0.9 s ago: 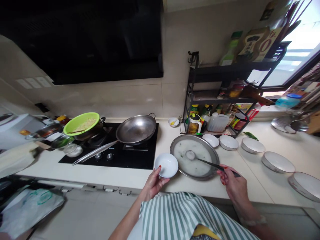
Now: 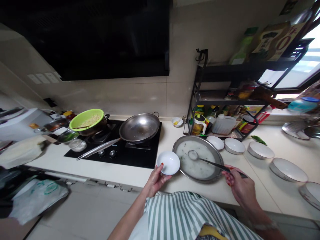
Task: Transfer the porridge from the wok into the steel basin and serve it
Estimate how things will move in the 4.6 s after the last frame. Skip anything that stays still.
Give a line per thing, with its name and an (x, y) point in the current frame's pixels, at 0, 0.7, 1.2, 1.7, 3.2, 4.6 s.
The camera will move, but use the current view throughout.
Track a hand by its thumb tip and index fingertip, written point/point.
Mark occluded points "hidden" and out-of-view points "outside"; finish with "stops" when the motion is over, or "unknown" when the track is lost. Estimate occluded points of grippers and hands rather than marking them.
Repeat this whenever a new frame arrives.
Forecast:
small white bowl: (169, 163) (164, 162) (164, 161) (163, 162) (163, 154) (163, 151)
metal ladle with dark handle: (214, 163) (210, 161) (198, 159) (181, 163) (201, 160) (198, 151)
left hand: (164, 164)/(163, 162) (160, 163)/(159, 162) (159, 162)/(159, 161) (159, 162)/(160, 161) (158, 153)/(160, 152) (159, 150)/(159, 150)
right hand: (227, 168)/(226, 165) (223, 165)/(222, 163) (212, 160)/(210, 160) (195, 177)/(190, 172) (212, 165)/(212, 165) (208, 155)/(209, 154)

